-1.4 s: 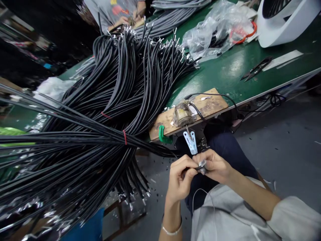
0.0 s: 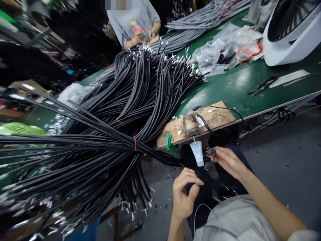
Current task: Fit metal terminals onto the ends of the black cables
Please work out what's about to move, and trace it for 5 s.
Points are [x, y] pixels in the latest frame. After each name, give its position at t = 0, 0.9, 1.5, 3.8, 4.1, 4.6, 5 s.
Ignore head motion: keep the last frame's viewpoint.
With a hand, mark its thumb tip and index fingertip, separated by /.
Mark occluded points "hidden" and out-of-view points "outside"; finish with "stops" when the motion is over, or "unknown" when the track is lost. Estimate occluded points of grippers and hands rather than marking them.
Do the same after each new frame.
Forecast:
black cable bundle with red tie: [135, 143] [134, 145] [133, 148] outside [103, 165] [102, 180] [177, 182]
left hand: [196, 184]/[199, 185] [187, 167]/[191, 164] [160, 157]/[160, 161] [105, 220]/[103, 219] [144, 231]/[140, 234] outside/[148, 218] outside
right hand: [215, 151]/[209, 153] [231, 153]/[225, 152] [157, 141]/[144, 133] unknown

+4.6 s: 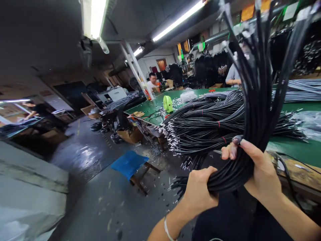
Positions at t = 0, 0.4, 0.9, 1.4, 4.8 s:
black cable bundle with red tie: [251, 144] [247, 182] [222, 134] [217, 139] [217, 139]
black cable bundle with red tie: hidden hidden hidden [242, 123] [229, 143]
left hand: [212, 192]/[218, 181] [184, 168]/[198, 160] [256, 149]/[256, 137] [260, 116]/[254, 121] [251, 223]/[260, 232]

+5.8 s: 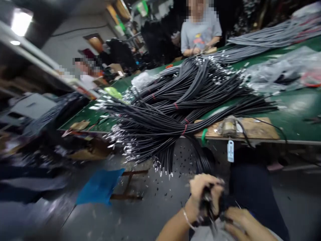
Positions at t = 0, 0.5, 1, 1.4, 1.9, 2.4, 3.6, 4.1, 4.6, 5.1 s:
left hand: [228, 191]/[230, 191] [220, 180]/[222, 182] [224, 177]/[226, 178] [225, 178]/[230, 176] [242, 183]/[245, 181] [231, 188]/[229, 189] [223, 170]/[224, 178] [220, 170]/[221, 178] [218, 170]/[220, 177] [233, 178]/[227, 182]
right hand: [226, 215]/[222, 207] [223, 175]/[222, 177] [232, 169]/[232, 172] [233, 168]/[230, 173] [248, 179]/[248, 181] [236, 174]/[242, 188] [225, 166]/[226, 170] [233, 167]/[230, 170] [229, 173]/[231, 166] [231, 168]/[231, 181]

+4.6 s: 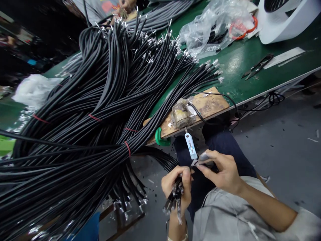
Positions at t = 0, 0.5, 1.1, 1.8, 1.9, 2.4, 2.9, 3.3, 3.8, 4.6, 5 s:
left hand: [188, 168]/[193, 174] [202, 175]/[200, 177] [197, 165]/[195, 168] [198, 181]/[190, 162] [199, 193]/[192, 157] [198, 171]/[201, 170] [199, 167]/[201, 168] [202, 168]/[204, 167] [196, 167]/[200, 172] [197, 168]/[200, 177] [205, 168]/[199, 173]
right hand: [199, 165]/[199, 158] [197, 165]/[203, 174] [187, 133]/[190, 148] [193, 179]/[188, 177] [193, 182]/[189, 182] [200, 163]/[200, 171] [202, 159]/[199, 164] [202, 161]/[201, 151] [202, 171]/[201, 153] [197, 167]/[204, 174] [196, 149]/[204, 155]

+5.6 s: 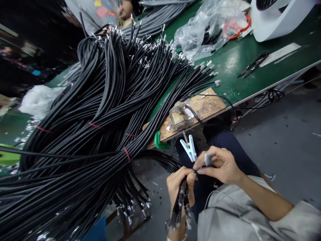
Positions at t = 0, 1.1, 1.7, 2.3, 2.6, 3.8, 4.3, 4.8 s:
left hand: [194, 172]/[196, 183] [196, 165]/[193, 169] [206, 175]/[205, 175] [198, 173]/[199, 175] [201, 173]/[202, 173] [196, 172]/[199, 174] [199, 169]/[199, 174] [204, 173]/[207, 172]
right hand: [198, 174]/[204, 165] [187, 138]/[186, 148] [209, 176]/[205, 169] [203, 169]/[200, 169] [204, 168]/[201, 174] [198, 163]/[199, 166] [202, 162]/[200, 162] [212, 170]/[203, 172]

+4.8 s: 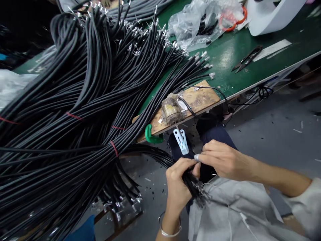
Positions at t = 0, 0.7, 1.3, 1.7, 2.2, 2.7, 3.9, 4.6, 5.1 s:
left hand: [197, 166]/[200, 165] [200, 160]/[201, 161] [201, 160]/[204, 157] [198, 159]/[200, 158] [193, 161]/[195, 160] [188, 160]/[191, 158] [190, 156]/[190, 158] [206, 175]/[201, 172] [195, 164]/[198, 160]
right hand: [205, 162]/[196, 164] [208, 154]/[207, 159] [206, 152]/[210, 165] [202, 153]/[204, 162] [193, 152]/[195, 158] [195, 153]/[191, 148] [182, 128]/[178, 145] [198, 177]/[192, 183] [198, 156]/[198, 160]

